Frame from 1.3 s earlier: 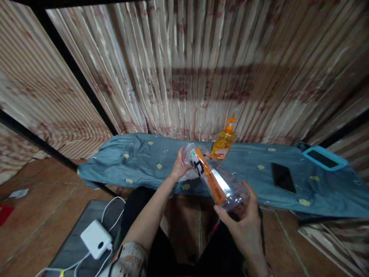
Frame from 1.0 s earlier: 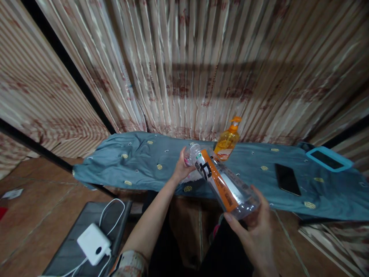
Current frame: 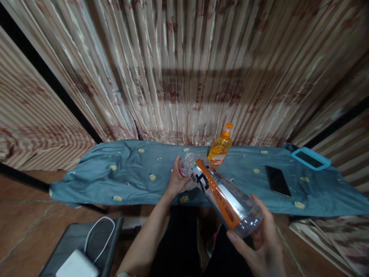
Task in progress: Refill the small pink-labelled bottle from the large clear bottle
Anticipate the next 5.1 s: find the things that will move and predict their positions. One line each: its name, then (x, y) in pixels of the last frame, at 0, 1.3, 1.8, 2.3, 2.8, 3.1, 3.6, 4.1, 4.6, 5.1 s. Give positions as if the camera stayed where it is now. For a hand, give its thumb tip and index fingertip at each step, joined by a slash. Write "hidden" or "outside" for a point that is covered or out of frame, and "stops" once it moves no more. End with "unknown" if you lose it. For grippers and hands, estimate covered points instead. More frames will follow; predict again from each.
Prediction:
large clear bottle with orange label: (225, 197) (228, 202) (229, 200) (230, 199) (230, 198) (231, 198) (230, 197) (229, 197) (232, 196) (233, 195)

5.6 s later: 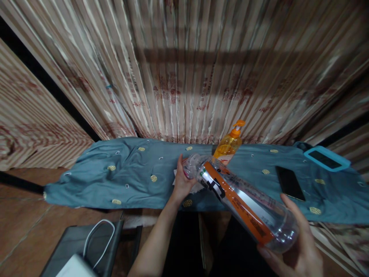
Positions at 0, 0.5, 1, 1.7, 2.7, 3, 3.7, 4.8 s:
right hand: (255, 233)/(283, 197) (256, 232)/(284, 197) (257, 232)/(276, 198) (252, 233)/(278, 198) (252, 233)/(274, 201) stops

